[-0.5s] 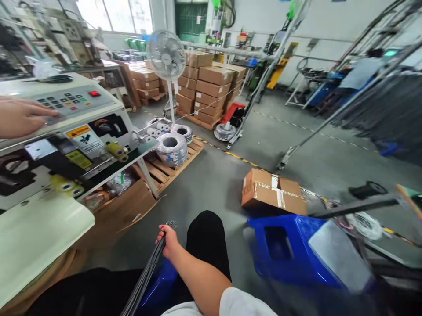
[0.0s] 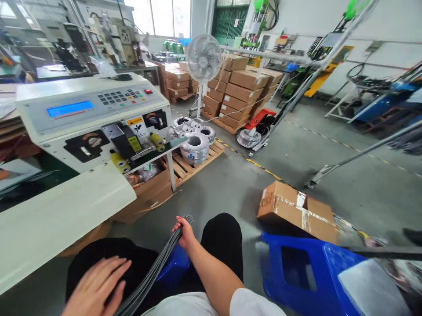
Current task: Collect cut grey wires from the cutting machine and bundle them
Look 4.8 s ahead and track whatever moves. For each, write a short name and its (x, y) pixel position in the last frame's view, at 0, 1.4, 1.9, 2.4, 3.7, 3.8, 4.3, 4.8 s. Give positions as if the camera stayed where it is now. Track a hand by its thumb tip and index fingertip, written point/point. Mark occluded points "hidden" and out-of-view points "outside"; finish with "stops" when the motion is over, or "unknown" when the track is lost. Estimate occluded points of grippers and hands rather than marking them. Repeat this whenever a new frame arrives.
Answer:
bundle of grey wires: (157, 268) (128, 301) (151, 277) (154, 268) (140, 281) (141, 282) (147, 275) (140, 284)
grey wire: hidden (37, 207) (37, 207) (66, 205) outside outside (79, 308) outside
left hand: (123, 289)/(129, 268) (152, 284)/(150, 262) (98, 238)/(98, 219) (91, 212)/(74, 198) (154, 257)/(151, 262) (155, 257)/(152, 261) (156, 263)/(153, 263) unknown
right hand: (178, 219)/(178, 217) (175, 224)/(174, 223) (176, 223)/(174, 226) (177, 223)/(175, 224) (169, 229)/(165, 225) (169, 230)/(165, 225) (169, 237)/(165, 233) (173, 226)/(173, 220)

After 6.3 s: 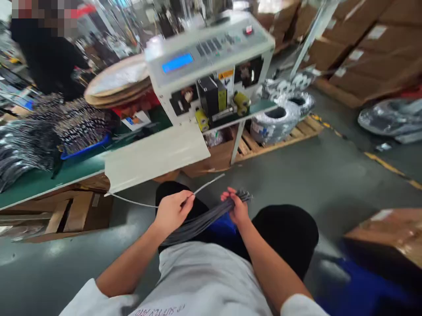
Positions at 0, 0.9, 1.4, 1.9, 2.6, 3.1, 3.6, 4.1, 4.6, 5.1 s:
bundle of grey wires: (201, 223) (214, 222) (203, 223) (195, 225) (193, 228) (216, 218) (216, 220) (193, 228) stops
grey wire: (165, 205) (171, 222) hidden hidden hidden hidden hidden hidden hidden hidden
grey wire: hidden (169, 161) (169, 161) (169, 161) (159, 169) (214, 211) (210, 217) (180, 219) (176, 220) (176, 220)
left hand: (191, 195)/(192, 196) (214, 216)/(212, 220) unknown
right hand: (230, 194)/(229, 190) (233, 206)/(228, 200) (231, 199)/(229, 196) (232, 195)/(232, 192) (231, 198)/(229, 194) (228, 201)/(223, 196) (233, 200)/(229, 199) (228, 199)/(228, 195) stops

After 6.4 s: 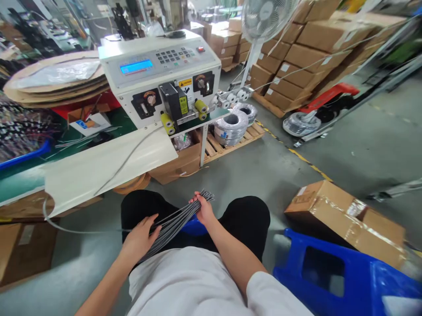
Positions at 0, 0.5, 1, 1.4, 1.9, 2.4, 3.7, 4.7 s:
grey wire: (127, 159) (127, 159) (127, 159) (127, 159) (101, 187) (131, 227) hidden hidden
grey wire: hidden hidden hidden hidden hidden hidden (101, 175) (108, 167)

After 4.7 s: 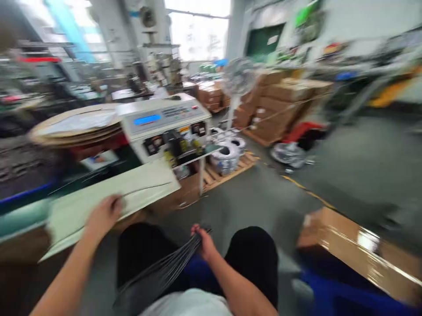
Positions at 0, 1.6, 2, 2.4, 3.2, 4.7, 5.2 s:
bundle of grey wires: (164, 272) (165, 270) (163, 275) (164, 276) (171, 270) (169, 269) (181, 258)
grey wire: hidden (108, 203) (108, 203) (108, 203) (141, 263) hidden hidden
grey wire: hidden hidden hidden hidden hidden (129, 201) (129, 222)

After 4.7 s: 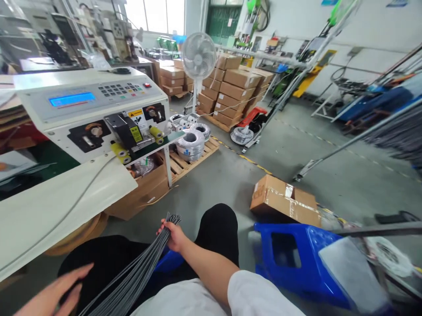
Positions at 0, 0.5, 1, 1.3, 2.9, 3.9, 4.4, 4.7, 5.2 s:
bundle of grey wires: (138, 272) (152, 255) (135, 275) (134, 273) (130, 283) (133, 279) (155, 252) (154, 253) (151, 258)
grey wire: (66, 215) (72, 240) (78, 268) (81, 284) hidden hidden hidden hidden hidden
grey wire: hidden hidden hidden hidden (43, 231) (7, 239) hidden hidden hidden

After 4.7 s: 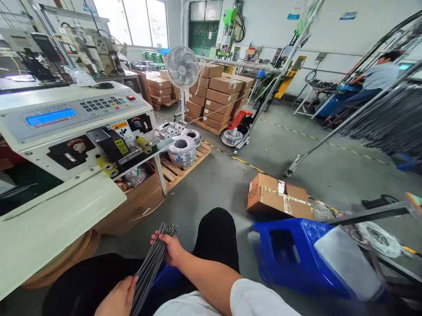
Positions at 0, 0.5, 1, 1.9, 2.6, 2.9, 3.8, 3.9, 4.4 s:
bundle of grey wires: (149, 269) (147, 274) (136, 292) (126, 302) (133, 291) (126, 300) (125, 306) stops
grey wire: hidden (40, 220) (40, 220) outside outside outside hidden hidden hidden
grey wire: hidden hidden hidden hidden hidden (47, 216) (47, 216) (47, 216) outside

